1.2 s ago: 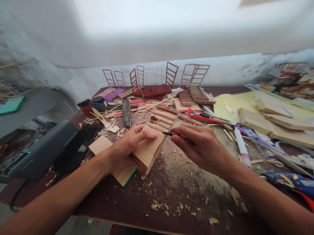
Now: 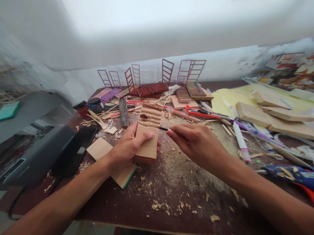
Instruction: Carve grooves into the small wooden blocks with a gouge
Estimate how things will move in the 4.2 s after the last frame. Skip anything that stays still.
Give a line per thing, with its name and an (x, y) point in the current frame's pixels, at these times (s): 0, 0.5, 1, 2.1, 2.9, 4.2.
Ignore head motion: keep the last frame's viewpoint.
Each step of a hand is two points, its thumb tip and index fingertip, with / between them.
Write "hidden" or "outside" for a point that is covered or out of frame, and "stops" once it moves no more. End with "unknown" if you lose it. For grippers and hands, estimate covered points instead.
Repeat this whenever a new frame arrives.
grooved wooden block with a knot: (149, 131) (149, 129) (149, 127) (147, 126) (160, 132) (158, 149)
small metal carving gouge: (166, 129) (166, 129) (166, 129) (168, 131) (179, 129) (177, 149)
left hand: (159, 130)/(152, 128) (159, 131)/(153, 126) (159, 130)/(153, 123) (163, 137)/(151, 120) (156, 146)/(151, 139) (173, 130)/(165, 133)
right hand: (167, 133)/(177, 143) (168, 133)/(175, 141) (168, 133)/(177, 142) (165, 139)/(176, 146) (179, 129)/(171, 124) (179, 151)/(192, 154)

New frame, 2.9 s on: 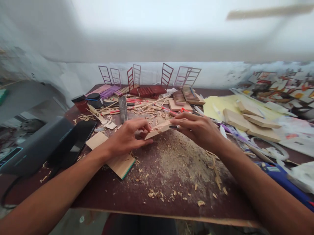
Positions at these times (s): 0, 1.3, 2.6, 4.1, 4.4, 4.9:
grooved wooden block with a knot: (158, 129) (155, 145) stops
small metal carving gouge: (176, 127) (172, 145) (171, 144) (170, 146) (169, 145) (173, 146)
left hand: (155, 141)/(151, 135) (169, 128)/(162, 131) (166, 127)/(160, 127) stops
right hand: (176, 127)/(169, 123) (175, 147)/(185, 151) (188, 144)/(186, 150) (184, 147)/(184, 151) (171, 142)/(182, 151) (184, 147)/(186, 150)

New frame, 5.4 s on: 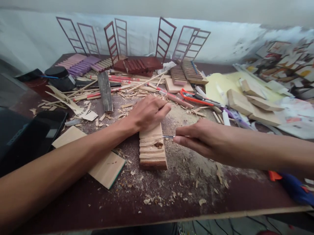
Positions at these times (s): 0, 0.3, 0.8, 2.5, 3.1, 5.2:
small metal carving gouge: (172, 137) (173, 137) (172, 137) (172, 136) (169, 136) (166, 136)
left hand: (170, 105)/(157, 116) (169, 105)/(157, 116) (168, 106)/(156, 115) (168, 109)/(160, 119) (169, 108)/(160, 118) (168, 107)/(165, 114)
right hand: (173, 142)/(188, 148) (185, 141)/(192, 147) (173, 142)/(189, 150) (179, 138)/(190, 144) (190, 136)/(190, 142) (166, 137)/(189, 147)

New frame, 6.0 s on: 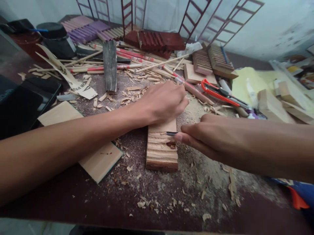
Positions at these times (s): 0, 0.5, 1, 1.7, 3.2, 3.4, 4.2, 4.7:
small metal carving gouge: (175, 133) (174, 132) (181, 132) (175, 132) (174, 134) (174, 133) (177, 134) (180, 132)
right hand: (175, 136)/(201, 148) (204, 130)/(197, 138) (188, 136)/(208, 142) (211, 130)/(213, 142) (190, 139)/(204, 151) (201, 133)/(197, 141) (180, 137)/(206, 147) (212, 135)/(215, 143)

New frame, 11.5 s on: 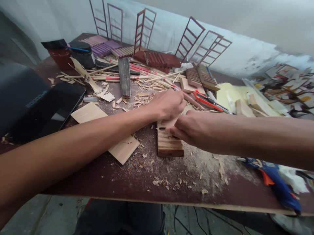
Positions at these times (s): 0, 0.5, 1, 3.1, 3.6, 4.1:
small metal carving gouge: (164, 129) (180, 127) (175, 129) (172, 128) stops
right hand: (177, 131)/(184, 139) (186, 128)/(207, 131) (182, 131)/(206, 141) (175, 131)/(203, 139) unknown

